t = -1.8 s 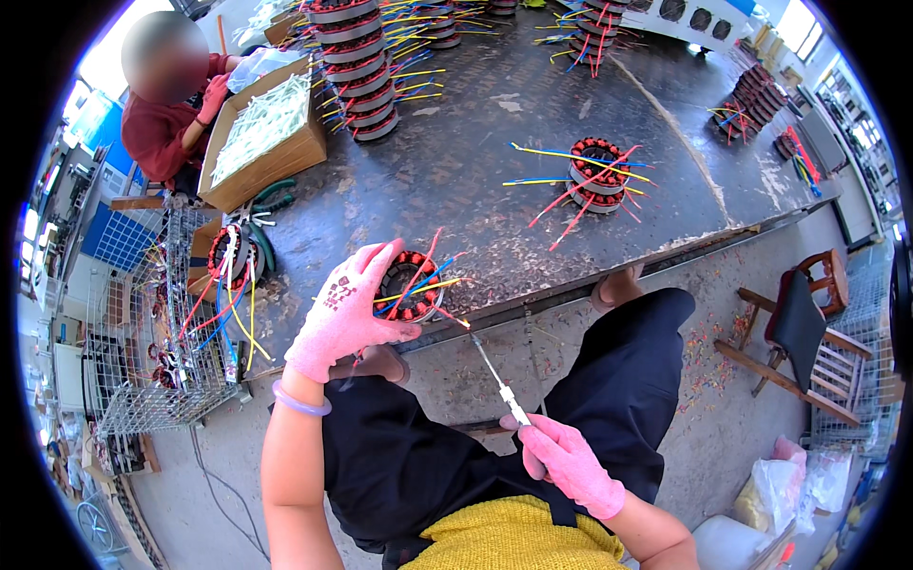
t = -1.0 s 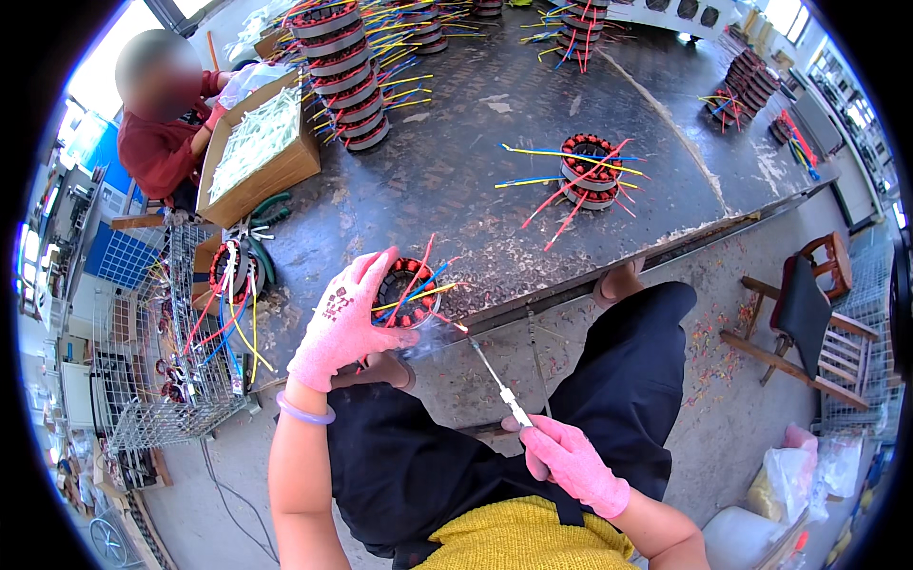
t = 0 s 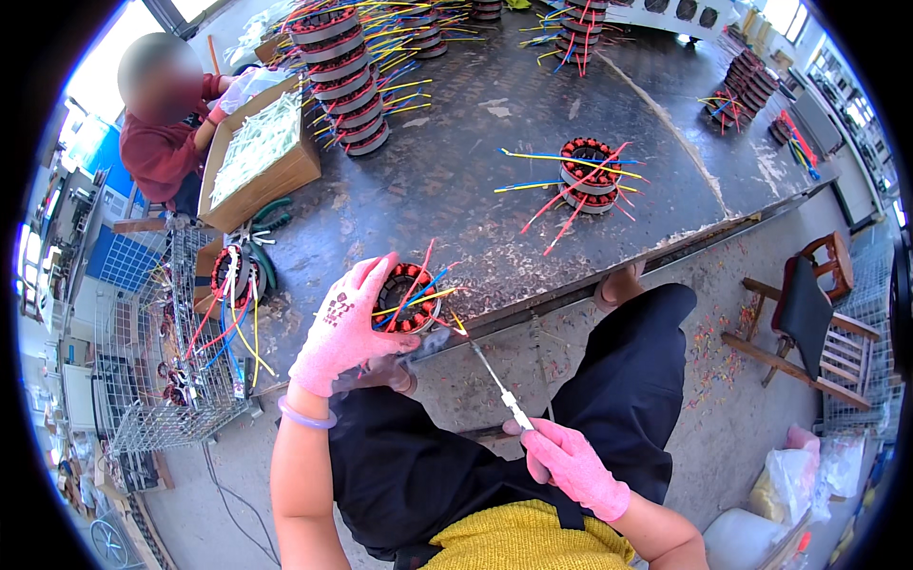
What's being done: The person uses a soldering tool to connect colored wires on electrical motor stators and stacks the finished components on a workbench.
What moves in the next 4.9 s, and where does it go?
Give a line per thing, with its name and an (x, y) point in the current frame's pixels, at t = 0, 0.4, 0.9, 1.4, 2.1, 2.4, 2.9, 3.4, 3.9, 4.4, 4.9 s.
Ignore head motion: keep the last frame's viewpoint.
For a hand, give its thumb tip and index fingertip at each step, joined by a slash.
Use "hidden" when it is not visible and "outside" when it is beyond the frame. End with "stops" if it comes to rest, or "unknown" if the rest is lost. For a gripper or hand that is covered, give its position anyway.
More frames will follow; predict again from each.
red-wound motor stator with colored wires: (407, 298) (406, 298) (404, 297) (406, 298) (377, 286) stops
left hand: (412, 343)/(394, 256) (413, 344)/(395, 256) (415, 342)/(395, 257) (418, 341)/(395, 256) (403, 306)/(347, 242) (404, 304)/(345, 242) (404, 306)/(347, 242) (402, 306)/(346, 242) (402, 308)/(346, 239) (405, 307)/(344, 239) (408, 315)/(341, 236)

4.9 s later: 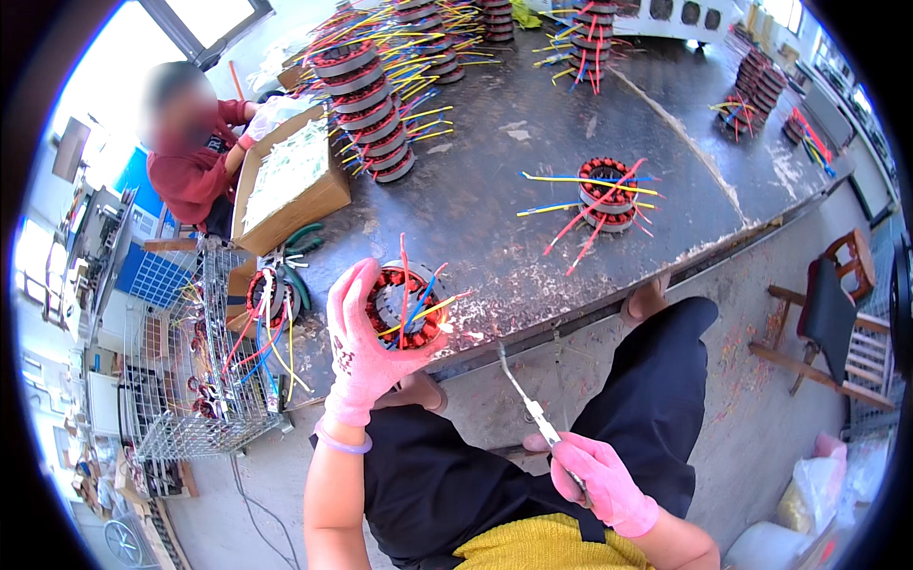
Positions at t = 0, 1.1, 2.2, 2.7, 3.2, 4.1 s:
red-wound motor stator with colored wires: (404, 306) (425, 327) stops
white-handled soldering torch: (539, 416) (572, 403) (537, 421) stops
left hand: (438, 335)/(373, 261) (443, 365)/(413, 283) (447, 366)/(424, 286) stops
right hand: (560, 444)/(530, 445) (586, 436)/(567, 429) (551, 449)/(534, 442) stops

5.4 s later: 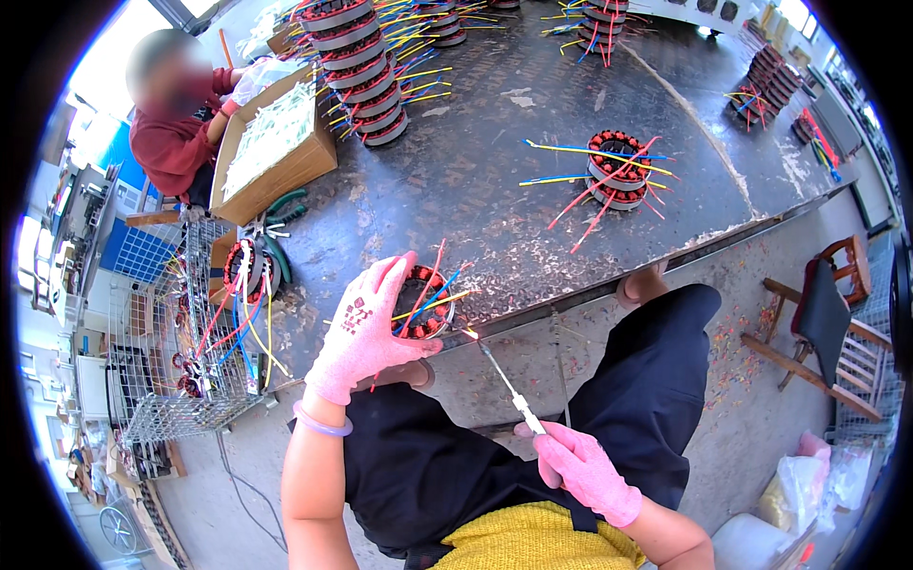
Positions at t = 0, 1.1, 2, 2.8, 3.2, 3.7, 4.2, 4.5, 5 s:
white-handled soldering torch: (524, 409) (608, 378) (539, 397) (525, 396) (528, 398) (523, 397) stops
left hand: (433, 345)/(411, 256) (448, 376)/(409, 260) (424, 352)/(421, 263) unknown
right hand: (538, 442)/(518, 432) (618, 406)/(597, 408) (550, 432)/(531, 422) (540, 430)/(520, 422) stops

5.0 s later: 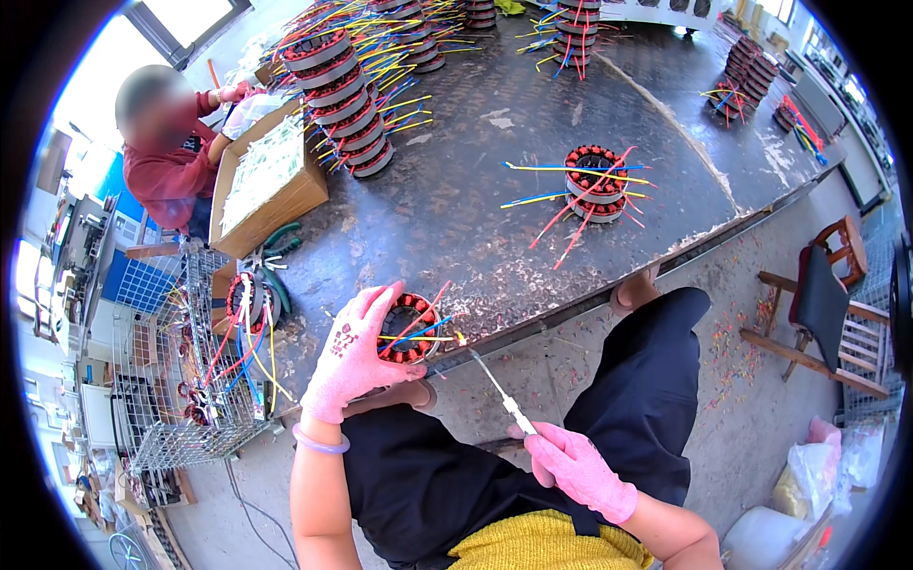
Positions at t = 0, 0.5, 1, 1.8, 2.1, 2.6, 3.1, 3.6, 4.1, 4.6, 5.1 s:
left hand: (417, 371)/(397, 284) (418, 371)/(398, 284) (417, 372)/(398, 284) (411, 372)/(411, 291) stops

